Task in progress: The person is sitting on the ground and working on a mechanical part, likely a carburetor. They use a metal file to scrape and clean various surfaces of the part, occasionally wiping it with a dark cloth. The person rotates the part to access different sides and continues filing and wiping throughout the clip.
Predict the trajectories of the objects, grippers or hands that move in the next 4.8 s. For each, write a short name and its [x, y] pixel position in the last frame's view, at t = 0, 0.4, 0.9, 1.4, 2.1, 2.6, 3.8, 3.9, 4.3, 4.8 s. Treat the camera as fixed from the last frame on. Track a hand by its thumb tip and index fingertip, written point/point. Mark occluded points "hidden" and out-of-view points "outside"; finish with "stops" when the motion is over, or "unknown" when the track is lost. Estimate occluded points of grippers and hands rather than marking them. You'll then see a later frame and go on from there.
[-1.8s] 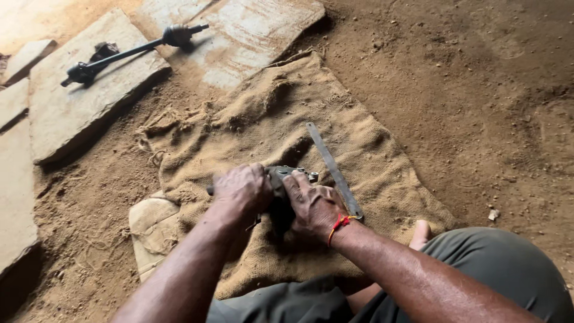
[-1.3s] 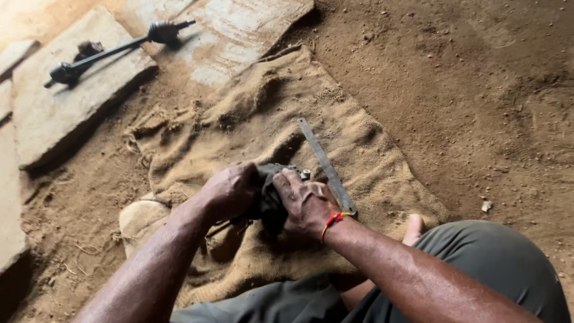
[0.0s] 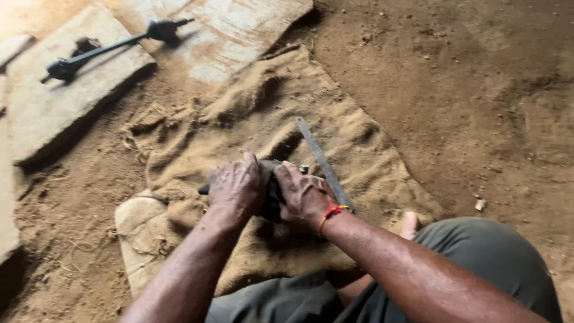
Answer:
metal carburetor-like part with copper pipe: [274, 183] [275, 184] [276, 182] [277, 182] [268, 190] [270, 192] [269, 196] [271, 200] [264, 198] [258, 199]
dark cloth: [267, 188] [262, 187] [263, 187] [270, 185] [183, 72] [221, 220] [234, 222] [235, 222] [231, 224] [229, 223]
long flat metal blade: [324, 164] [324, 164] [324, 164] [324, 164] [324, 164] [324, 164] [320, 159] [321, 154] [249, 95] [287, 118]
left hand: [259, 176]/[250, 169] [251, 183]/[251, 176] [254, 181]/[261, 177] [257, 154]/[253, 164] [163, 81]/[159, 66] [200, 192]/[209, 198] [231, 206]/[236, 204] [230, 207]/[237, 205] [227, 205]/[234, 201] [226, 205]/[234, 201]
right hand: [281, 201]/[281, 170] [280, 202]/[281, 169] [276, 203]/[278, 171] [284, 199]/[286, 165] [277, 204]/[283, 165] [285, 216]/[283, 182] [341, 199]/[358, 180] [336, 187]/[352, 178] [292, 146]/[287, 152] [253, 190]/[252, 188]

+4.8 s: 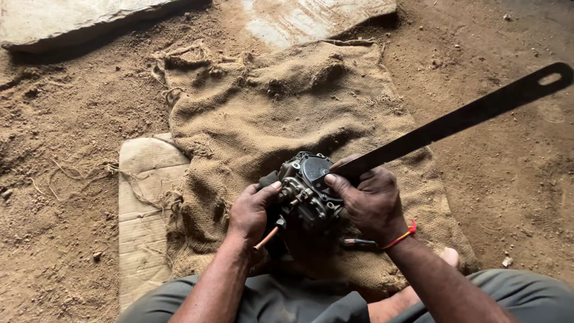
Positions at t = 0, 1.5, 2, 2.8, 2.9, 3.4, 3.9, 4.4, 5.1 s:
long flat metal blade: [446, 125] [440, 147] [442, 159] [432, 154] [444, 164] [439, 166] [446, 181] [456, 171] [453, 173]

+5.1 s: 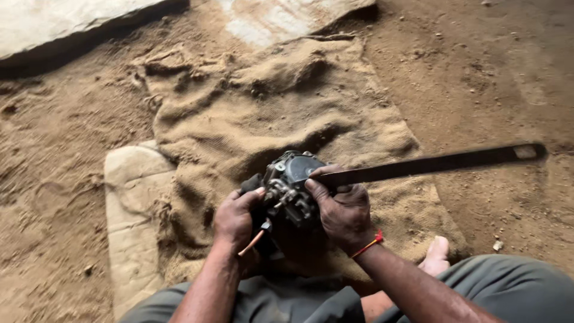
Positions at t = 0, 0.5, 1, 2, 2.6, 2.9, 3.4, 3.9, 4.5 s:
metal carburetor-like part with copper pipe: [292, 187] [294, 190] [304, 190] [328, 184] [324, 183] [322, 171] [326, 177] [319, 174] [291, 167]
dark cloth: [255, 201] [255, 204] [257, 204] [290, 214] [285, 209] [296, 228] [303, 234] [318, 245] [307, 242]
long flat metal blade: [423, 166] [418, 157] [406, 150] [453, 73] [383, 138] [379, 114] [389, 93] [467, 69] [415, 220]
left hand: [261, 191]/[265, 186] [261, 191]/[265, 187] [262, 191]/[267, 190] [301, 202]/[298, 192] [304, 206]/[306, 207] [313, 212]/[314, 220] [318, 203]/[324, 215] [325, 223]/[327, 228] [308, 209]/[312, 217]
right hand: [308, 186]/[311, 183] [307, 187]/[309, 183] [357, 158]/[350, 168] [368, 135]/[355, 135] [368, 158]/[360, 163] [375, 136]/[357, 141] [395, 158]/[384, 154] [404, 145]/[397, 137] [403, 154]/[391, 154]

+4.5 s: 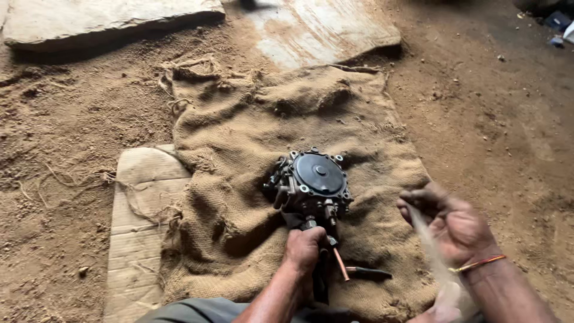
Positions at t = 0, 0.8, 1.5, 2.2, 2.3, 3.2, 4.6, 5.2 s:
long flat metal blade: [435, 260] [404, 277] [412, 251] [431, 263] [436, 264] [429, 255] [417, 236] [421, 234]
right hand: [429, 191]/[416, 189] [363, 235]/[358, 211] [353, 216]/[348, 197] [349, 215]/[343, 207] [350, 215]/[343, 207] [351, 206]/[342, 199] [350, 205]/[343, 203] [352, 201]/[343, 198]

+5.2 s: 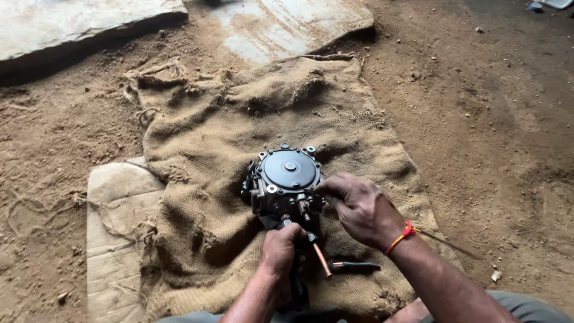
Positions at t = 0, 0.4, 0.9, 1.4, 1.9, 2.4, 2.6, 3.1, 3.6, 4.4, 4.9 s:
dark cloth: [298, 265] [299, 265] [299, 266] [297, 265] [277, 221] [277, 220] [274, 220] [280, 220] [278, 220] [284, 213] [286, 209]
long flat metal blade: [399, 224] [391, 224] [392, 219] [388, 211] [396, 209] [402, 215] [409, 216] [421, 218] [431, 219] [438, 215] [441, 210]
left hand: [301, 233]/[308, 241] [301, 230]/[307, 239] [302, 231]/[308, 239] [303, 232]/[309, 241] [306, 235]/[307, 241] [307, 233]/[308, 238] [305, 234]/[307, 236] [309, 235]/[310, 244] [310, 236]/[309, 235] [319, 212]/[304, 209] [313, 205]/[311, 215]
right hand: [328, 198]/[320, 196] [322, 199]/[314, 196] [322, 200]/[314, 196] [326, 200]/[315, 194] [329, 200]/[324, 196] [332, 206]/[322, 200] [338, 203]/[327, 201] [333, 200]/[326, 194] [338, 199]/[329, 197] [341, 193]/[335, 186] [339, 197]/[332, 192]

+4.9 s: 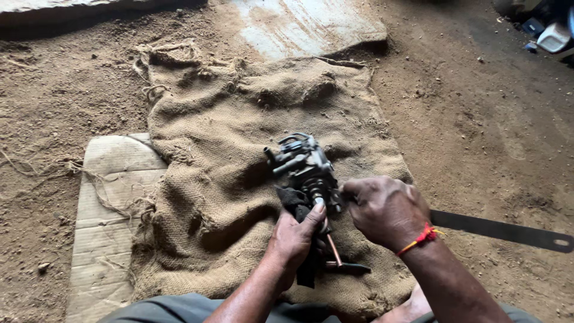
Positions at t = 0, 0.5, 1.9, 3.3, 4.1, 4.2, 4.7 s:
dark cloth: [293, 203] [283, 196] [277, 195] stops
long flat metal blade: [453, 221] [443, 219] [425, 200] [417, 195] [414, 191] [420, 197] [444, 234]
left hand: [323, 202]/[317, 212] [303, 197]/[309, 204] [295, 195]/[302, 203] [293, 195]/[300, 205] [297, 193]/[304, 205] [297, 192]/[305, 202] [291, 192]/[301, 205]
right hand: [351, 197]/[343, 191] [345, 197]/[343, 194] [337, 197]/[325, 191] [327, 200]/[313, 193] [333, 195]/[320, 190] [333, 195]/[320, 190] [357, 206]/[353, 202]

